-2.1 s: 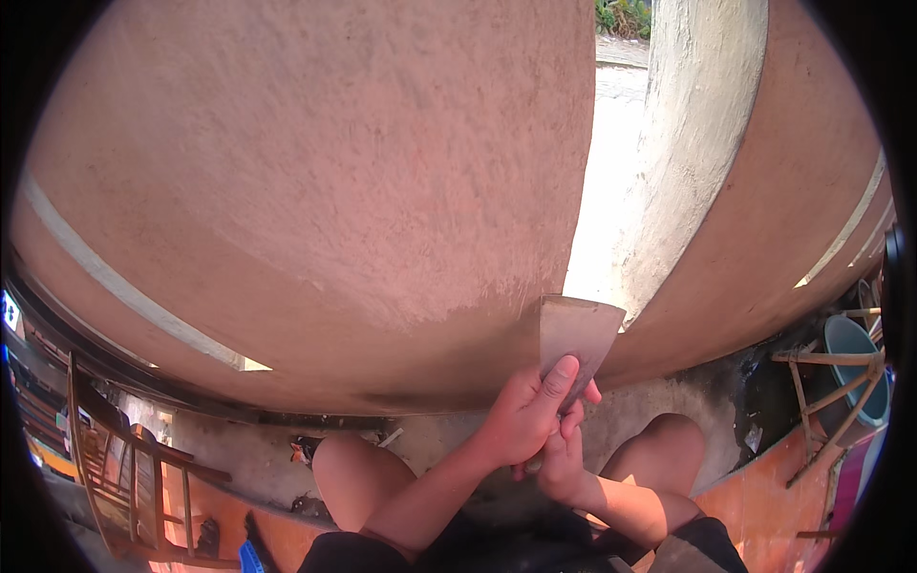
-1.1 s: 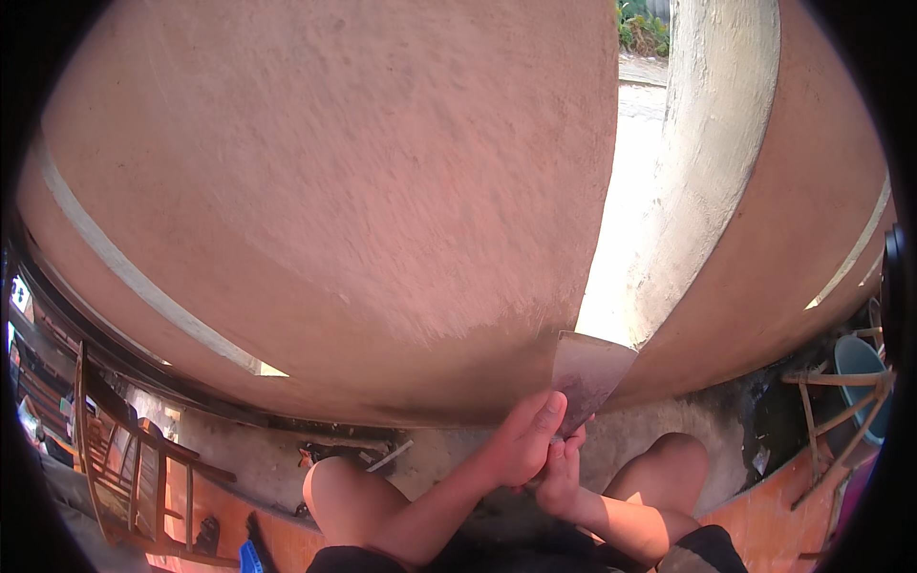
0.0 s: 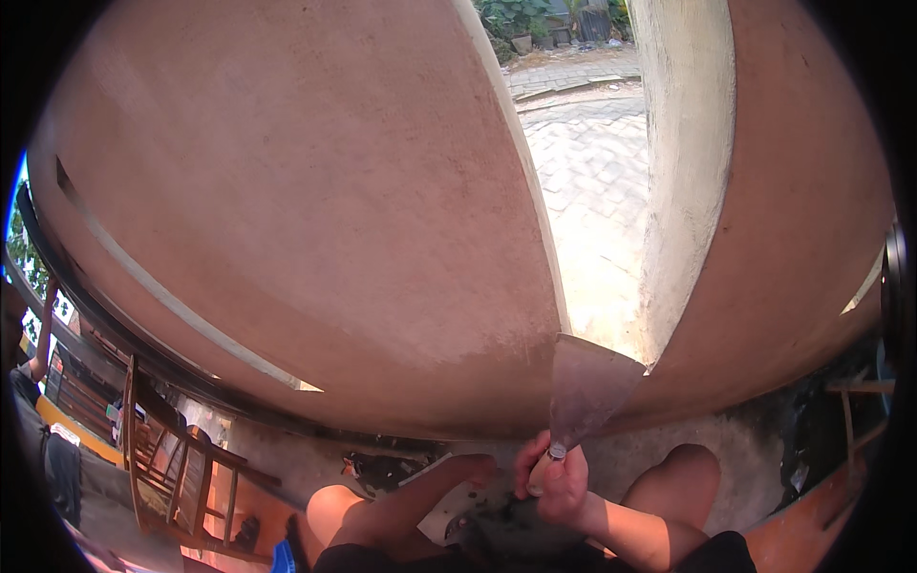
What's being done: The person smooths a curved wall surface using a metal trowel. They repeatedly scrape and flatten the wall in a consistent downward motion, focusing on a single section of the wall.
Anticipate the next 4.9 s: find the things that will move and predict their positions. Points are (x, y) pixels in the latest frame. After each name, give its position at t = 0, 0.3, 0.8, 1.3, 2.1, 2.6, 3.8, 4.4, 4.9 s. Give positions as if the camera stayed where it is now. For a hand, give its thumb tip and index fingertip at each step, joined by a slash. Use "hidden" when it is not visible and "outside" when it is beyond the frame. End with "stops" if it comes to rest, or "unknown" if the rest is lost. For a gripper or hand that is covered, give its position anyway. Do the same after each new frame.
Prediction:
metal trowel with wooden handle: (580, 404) (595, 402) (588, 401) (587, 405) (591, 394) (579, 396) (579, 377) (550, 396) (562, 393)
left hand: (499, 468)/(488, 473) outside (635, 458)/(603, 438) (626, 466)/(590, 443) (640, 457)/(594, 441) (631, 442)/(586, 432) (632, 429)/(585, 418) (597, 438)/(549, 437) (619, 440)/(565, 438)
right hand: (557, 466)/(533, 453) (574, 461)/(553, 463) (595, 470)/(558, 477) (581, 469)/(549, 484) (575, 469)/(548, 469) (570, 453)/(547, 471) (606, 436)/(556, 465) (551, 451)/(529, 464) (558, 458)/(539, 459)

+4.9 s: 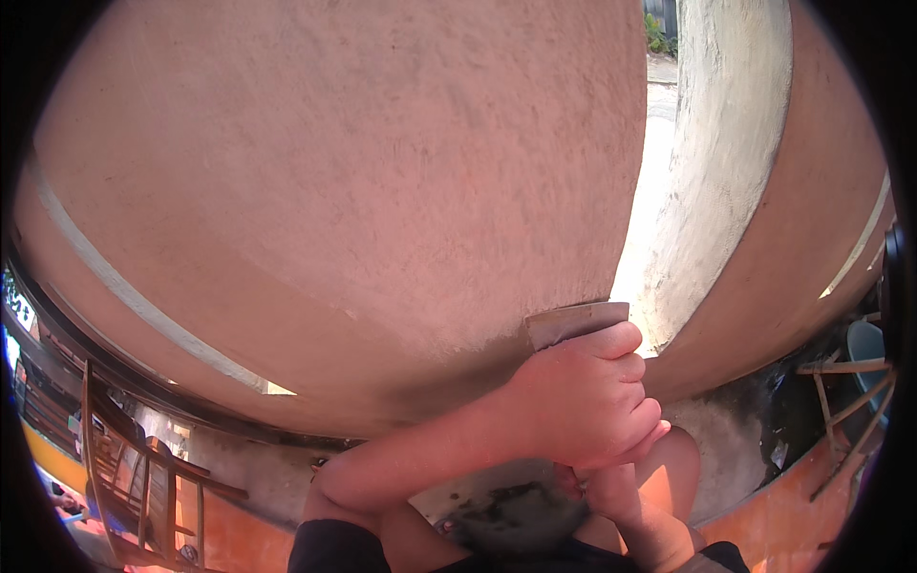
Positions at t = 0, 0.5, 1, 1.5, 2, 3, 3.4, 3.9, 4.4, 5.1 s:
metal trowel with wooden handle: (582, 377) (590, 389) (587, 387) (581, 376) (587, 387) (589, 392) (587, 389) (592, 368) (587, 376) (591, 394)
left hand: (654, 417)/(603, 421) (646, 452)/(604, 430) (651, 449)/(608, 430) (658, 449)/(610, 427) (661, 452)/(613, 429) (642, 469)/(600, 434) (648, 464)/(597, 434) (662, 457)/(607, 420) (647, 464)/(603, 426) (648, 477)/(603, 440)
right hand: (575, 447)/(555, 450) (571, 459)/(549, 462) (571, 465)/(561, 480) (568, 464)/(562, 483) (564, 467)/(566, 487) (574, 446)/(549, 480) (571, 458)/(565, 491) (585, 431)/(570, 488) (583, 443)/(548, 482) (604, 445)/(565, 507)

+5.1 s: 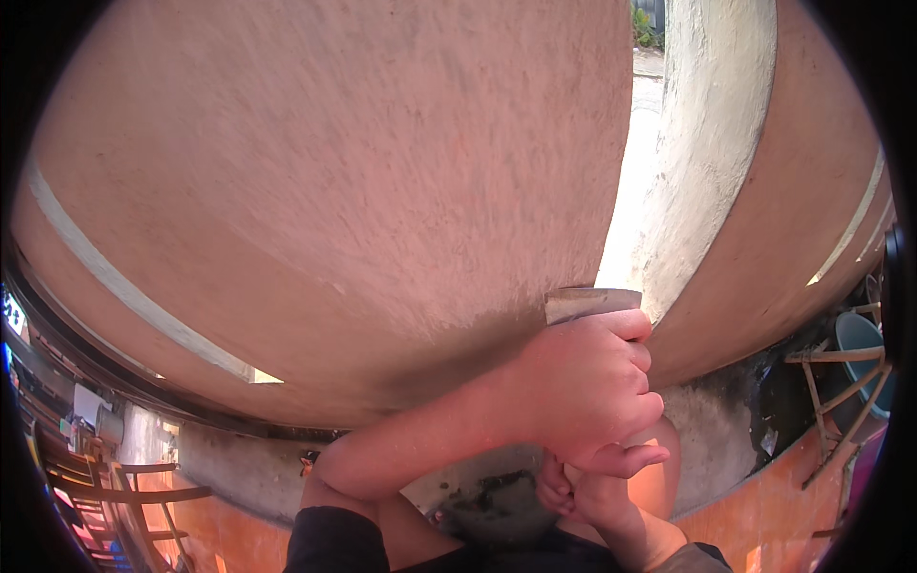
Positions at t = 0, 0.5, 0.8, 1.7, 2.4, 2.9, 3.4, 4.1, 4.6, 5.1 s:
metal trowel with wooden handle: (586, 367) (587, 366) (587, 358) (592, 345) (636, 413) (606, 409) (550, 404) (533, 387) (577, 369) (574, 375)
left hand: (647, 452)/(599, 413) (652, 441)/(603, 406) (653, 439)/(605, 401) (655, 439)/(607, 399) (553, 491)/(551, 457) (524, 458)/(558, 471) (526, 449)/(544, 478) (511, 457)/(535, 470) (550, 473)/(564, 471) (555, 490)/(564, 491)
right hand: (601, 419)/(562, 486) (605, 413)/(560, 474) (589, 412)/(559, 468) (589, 412)/(554, 467) (586, 452)/(556, 455) (611, 418)/(545, 418) (544, 387)/(493, 408) (529, 368)/(484, 386) (569, 335)/(556, 328) (565, 334)/(560, 328)

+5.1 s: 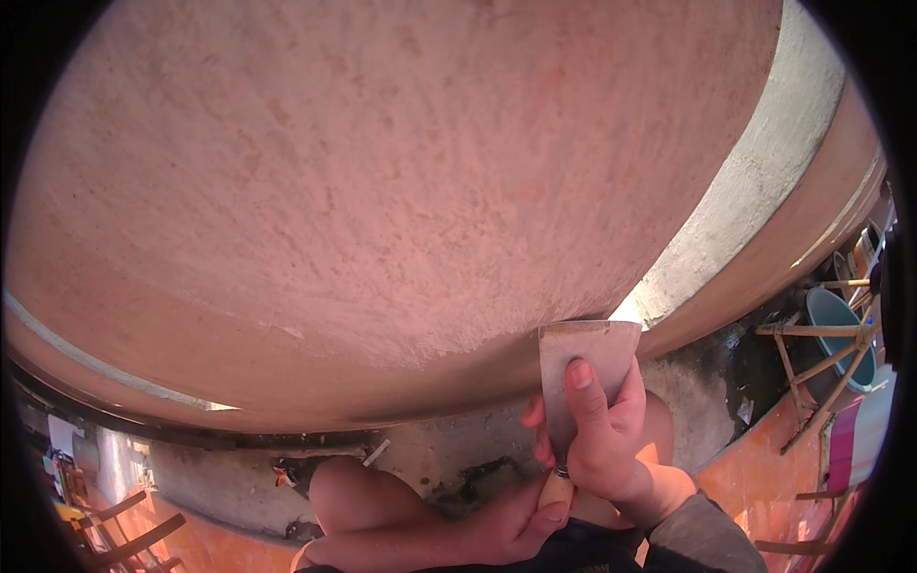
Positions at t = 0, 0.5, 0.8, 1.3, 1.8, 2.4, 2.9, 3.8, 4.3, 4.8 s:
metal trowel with wooden handle: (580, 391) (585, 373) (579, 384) (579, 380) (580, 380) (577, 375) (581, 380) (577, 375) (578, 362) (581, 378)
left hand: (564, 508)/(570, 503) (561, 499)/(569, 493) (558, 504)/(562, 503) (562, 504)/(571, 500) (556, 493)/(568, 497) (563, 490)/(571, 495) (563, 484)/(574, 486) (559, 483)/(571, 488) (554, 487)/(567, 492) (558, 497)/(572, 504)
right hand: (582, 357)/(567, 345) (593, 336)/(574, 327) (585, 353)/(567, 344) (591, 345)/(570, 339) (590, 348)/(570, 347) (593, 338)/(572, 337) (606, 336)/(575, 339) (596, 336)/(571, 337) (600, 320)/(571, 324) (600, 338)/(572, 338)

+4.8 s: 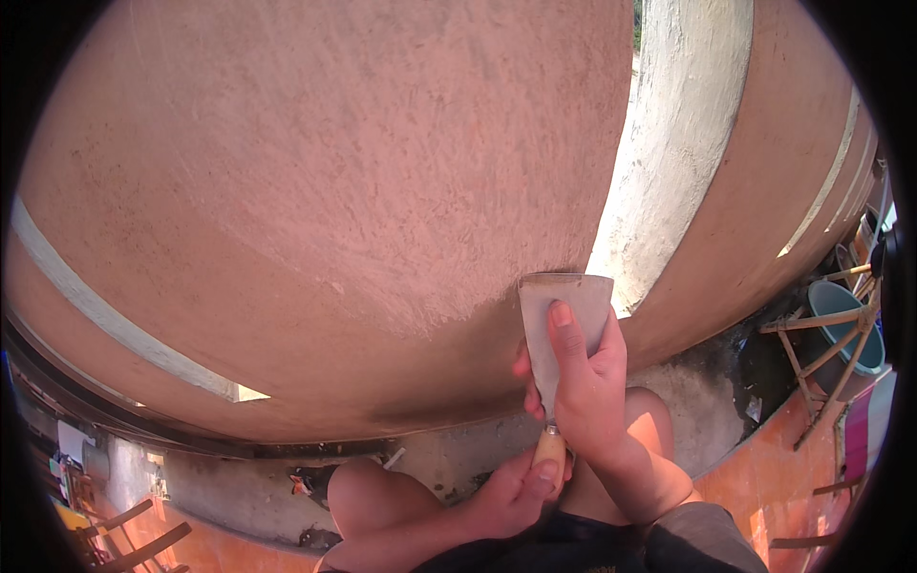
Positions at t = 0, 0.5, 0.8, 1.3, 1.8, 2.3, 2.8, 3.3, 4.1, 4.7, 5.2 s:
metal trowel with wooden handle: (562, 347) (564, 348) (561, 341) (562, 345) (566, 337) (567, 347) (568, 345) (580, 344) (566, 342) stops
left hand: (553, 463)/(568, 475) (553, 461)/(570, 474) (550, 456)/(566, 469) (548, 456)/(565, 469) (548, 453)/(566, 465) (550, 455)/(568, 469) (481, 449)/(469, 449) (391, 468)/(385, 468) (560, 451)/(575, 445) (554, 445)/(561, 459) (557, 443)/(563, 459)

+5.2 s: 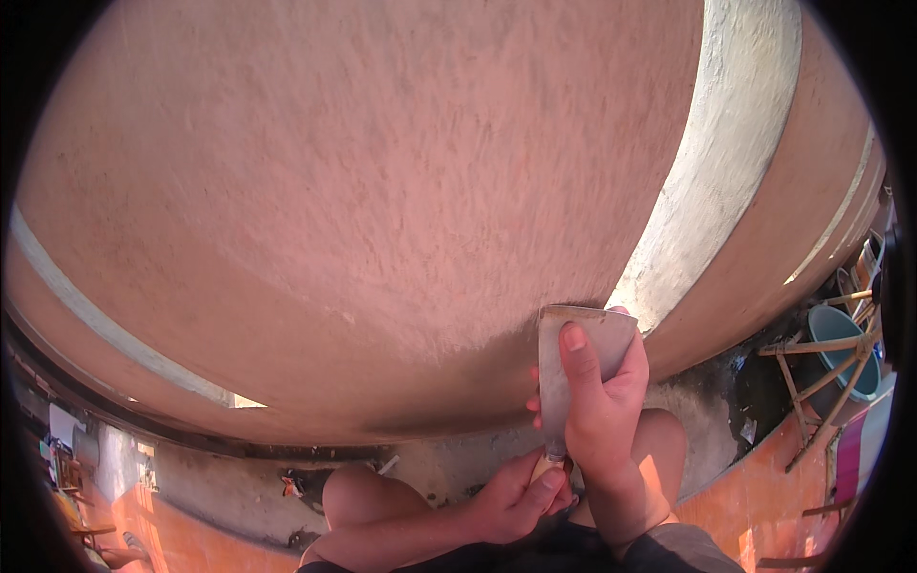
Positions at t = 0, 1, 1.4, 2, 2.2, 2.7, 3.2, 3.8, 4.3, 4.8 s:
left hand: (559, 470)/(564, 484) (551, 466)/(558, 483) (544, 461)/(553, 480) (541, 463)/(554, 480) (543, 464)/(553, 483) (544, 460)/(559, 479) (545, 461)/(555, 482) (542, 460)/(559, 481) stops

